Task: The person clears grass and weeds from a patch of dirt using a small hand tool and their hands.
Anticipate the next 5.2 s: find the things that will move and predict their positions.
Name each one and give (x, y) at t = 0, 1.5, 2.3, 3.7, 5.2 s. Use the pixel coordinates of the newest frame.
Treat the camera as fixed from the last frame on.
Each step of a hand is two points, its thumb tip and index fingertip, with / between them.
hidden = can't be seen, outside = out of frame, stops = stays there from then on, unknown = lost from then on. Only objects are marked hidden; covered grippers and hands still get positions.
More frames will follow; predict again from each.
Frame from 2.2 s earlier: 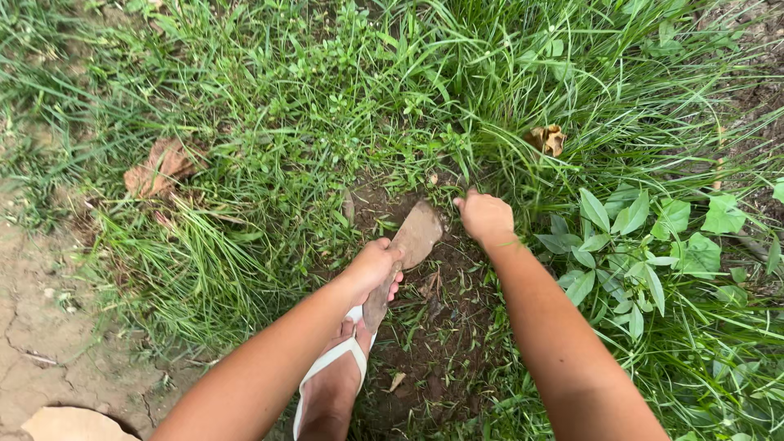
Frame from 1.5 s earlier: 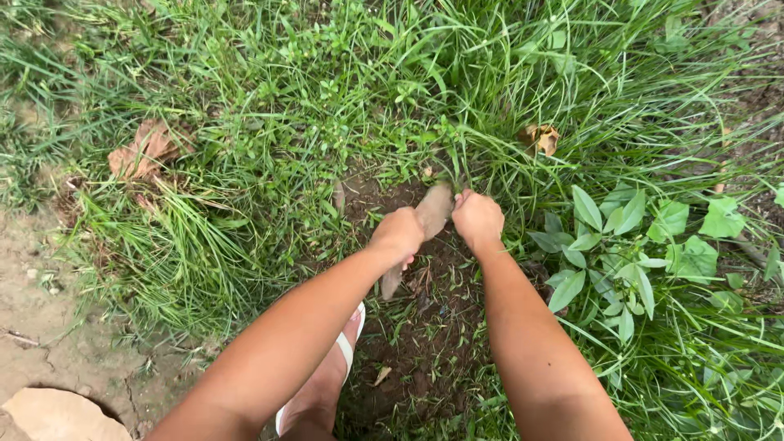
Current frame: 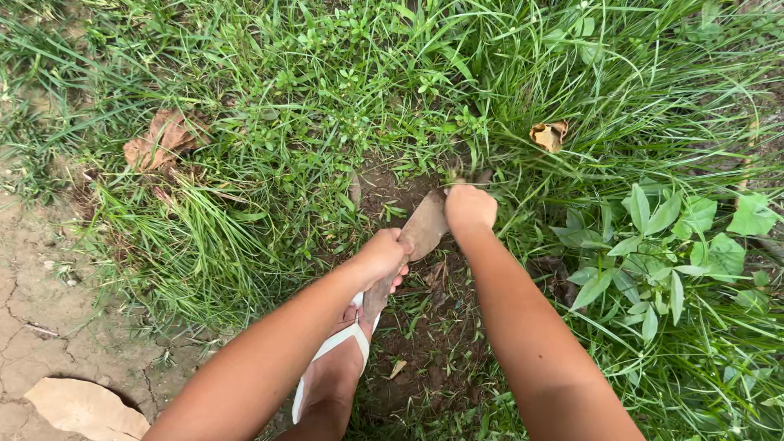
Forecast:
broad-bladed knife: (410, 245) (448, 173) (434, 248) (412, 273) (434, 237)
left hand: (411, 244)/(413, 249) (434, 188)/(432, 184) (432, 244)/(434, 247) (411, 272)/(408, 280) (433, 233)/(428, 240)
right hand: (451, 193)/(458, 199) (518, 257)/(517, 253) (506, 209)/(503, 181) (491, 250)/(493, 237) (495, 218)/(489, 204)

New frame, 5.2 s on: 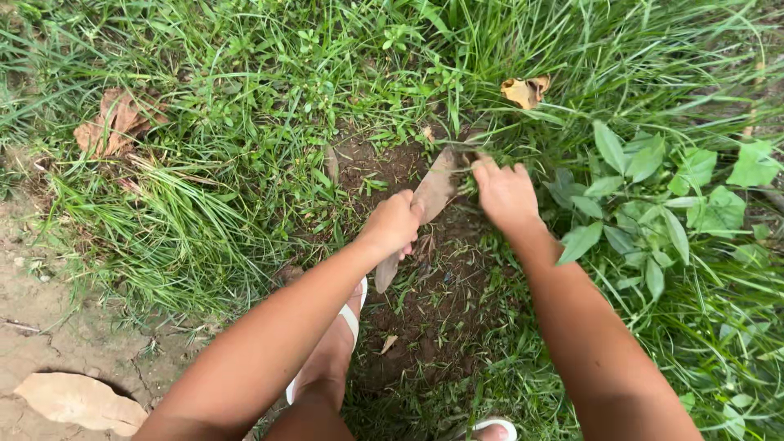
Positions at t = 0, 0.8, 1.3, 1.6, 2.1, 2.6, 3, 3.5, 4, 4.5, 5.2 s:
broad-bladed knife: (423, 208) (451, 188) (431, 191) (434, 209) (450, 203) (470, 195) (445, 209) (457, 222) (492, 204) (462, 217) (423, 262)
clump of green weeds with roots: hidden (495, 170) (501, 213) (498, 178) (501, 171) (510, 223) (495, 229) (514, 179) (522, 195) (597, 267) (493, 214)
left hand: (420, 204)/(416, 212) (437, 198)/(438, 192) (415, 199)/(410, 201) (434, 200)/(433, 206) (449, 203)/(452, 205) (451, 205)/(448, 201) (430, 220)/(423, 219) (458, 219)/(459, 225) (476, 221)/(472, 216) (443, 231)/(432, 230) (422, 261)/(420, 265)
right hand: (487, 183)/(479, 169) (489, 176)/(494, 170) (522, 221)/(520, 196) (504, 175)/(506, 167) (504, 170)/(503, 171) (528, 232)/(530, 223) (515, 243)/(514, 217) (516, 195)/(523, 189) (518, 215)/(526, 210) (592, 281)/(606, 257) (500, 228)/(504, 224)

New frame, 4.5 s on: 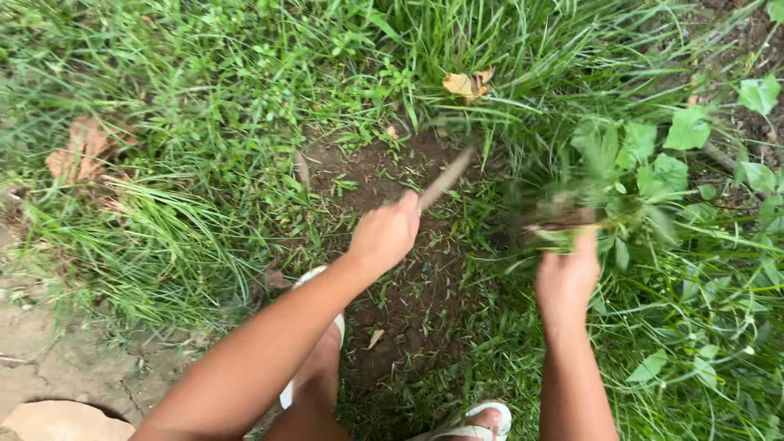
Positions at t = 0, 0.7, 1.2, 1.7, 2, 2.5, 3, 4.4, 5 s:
broad-bladed knife: (431, 195) (401, 244) (446, 216) (419, 220) (407, 257) (437, 259) (487, 258) (427, 243) (434, 242)
clump of green weeds with roots: (560, 228) (463, 193) (476, 218) (558, 266) (464, 244) (479, 228) (539, 266) (461, 196) (652, 295)
left hand: (414, 210)/(405, 211) (400, 243)/(399, 247) (437, 228)/(439, 230) (410, 230)/(403, 230) (399, 261)/(394, 267) (438, 258)/(437, 262) (461, 267)/(465, 263) (425, 253)/(422, 259) (411, 253)/(413, 245)
right hand: (557, 241)/(567, 218) (474, 206)/(478, 203) (489, 237)/(491, 231) (571, 276)/(572, 260) (478, 253)/(477, 235) (488, 245)/(490, 239) (547, 274)/(549, 265) (469, 217)/(474, 203) (640, 292)/(656, 281)

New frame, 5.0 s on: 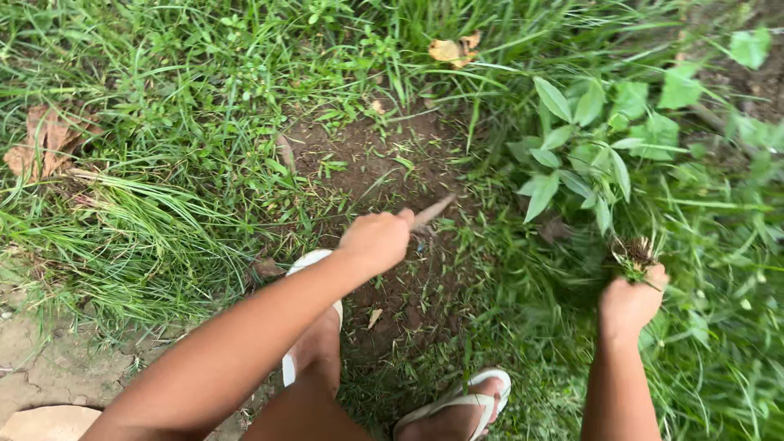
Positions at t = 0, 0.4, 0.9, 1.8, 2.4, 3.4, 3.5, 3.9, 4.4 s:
broad-bladed knife: (419, 220) (410, 262) (425, 219) (439, 183) (411, 250) (475, 273) (454, 245) (442, 230) (437, 182)
clump of green weeds with roots: (635, 258) (479, 252) (507, 289) (507, 289) (507, 289) (513, 284) (504, 280) (487, 240) (480, 239)
dark crumpled dead leaf: (554, 229) (554, 229) (554, 229) (517, 182) (513, 180) (513, 180) (513, 180) (513, 180) (518, 194)
left hand: (396, 233)/(398, 225) (403, 263)/(397, 270) (414, 226)/(412, 231) (416, 195)/(417, 188) (406, 253)/(402, 258) (444, 288)/(451, 277) (431, 264)/(430, 258) (421, 240)/(420, 235) (424, 191)/(419, 188)
right hand: (623, 256)/(638, 244) (493, 257)/(476, 235) (527, 287)/(516, 259) (502, 308)/(484, 268) (486, 238)/(487, 226) (528, 308)/(522, 279) (528, 295)/(520, 275) (492, 240)/(491, 227) (500, 248)/(498, 243)

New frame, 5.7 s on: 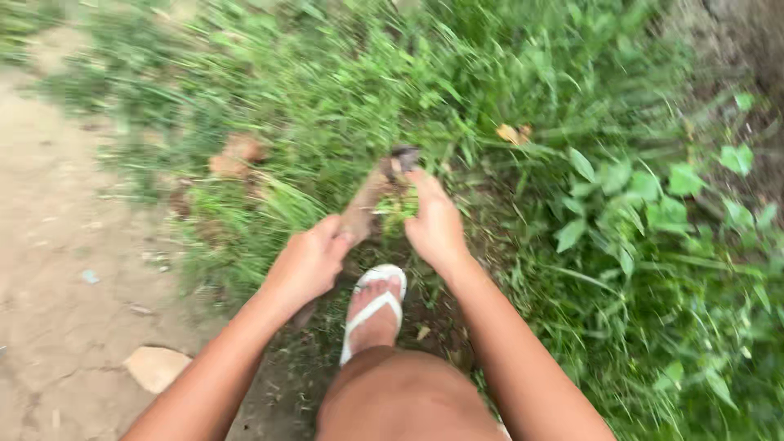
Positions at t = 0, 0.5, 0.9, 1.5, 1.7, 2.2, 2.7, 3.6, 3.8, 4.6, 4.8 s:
broad-bladed knife: (356, 218) (139, 228) (299, 230) (418, 184) (600, 217) (452, 264) (438, 240) (439, 211) (348, 172) (341, 206) (349, 205)
clump of green weeds with roots: (397, 202) (239, 205) (230, 196) hidden hidden hidden hidden hidden hidden hidden hidden
dark crumpled dead leaf: (403, 159) (198, 171) (172, 141) stops
small tan dried leaf: (446, 231) (446, 231) (446, 231) (446, 231) (446, 231) (446, 231) (435, 209) (341, 118) (341, 118) hidden hidden
left hand: (348, 237)/(338, 242) (143, 261)/(126, 267) (280, 255)/(276, 249) (375, 195)/(371, 177) (530, 215)/(514, 206) (446, 264)/(434, 259) (417, 258)/(413, 252) (424, 238)/(423, 222) (335, 201)/(330, 189) (333, 230)/(327, 223) (355, 237)/(351, 230)
right hand: (416, 213)/(414, 169) (269, 204)/(257, 153) (356, 195)/(368, 197) (512, 251)/(512, 280) (521, 263)/(530, 249) (516, 295)/(517, 286) (512, 318)/(508, 301) (480, 263)/(488, 245) (475, 261)/(481, 242) (472, 263)/(474, 261) (483, 280)/(488, 285)

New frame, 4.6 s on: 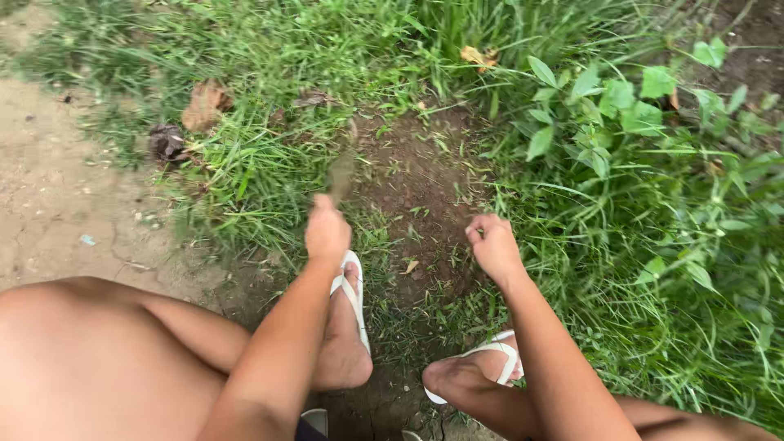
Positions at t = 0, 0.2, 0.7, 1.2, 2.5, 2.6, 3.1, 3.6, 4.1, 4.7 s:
broad-bladed knife: (337, 186) (343, 183) (407, 213) (481, 294) (462, 234) (464, 251) (466, 295) (484, 285) (457, 284) (464, 288)
left hand: (331, 210)/(325, 205) (352, 213)/(348, 208) (400, 235)/(396, 227) (467, 307)/(459, 304) (448, 244)/(439, 243) (451, 261)/(443, 261) (461, 299)/(463, 304) (475, 297)/(476, 294) (454, 287)/(453, 291) (462, 289)/(459, 297)
right hand: (468, 228)/(469, 226) (482, 246)/(488, 251) (533, 312)/(540, 285) (553, 307)/(550, 299) (479, 295)/(473, 280) (490, 284)/(482, 265) (502, 262)/(514, 260) (505, 274)/(507, 275) (503, 267)/(504, 261) (493, 264)/(508, 261)

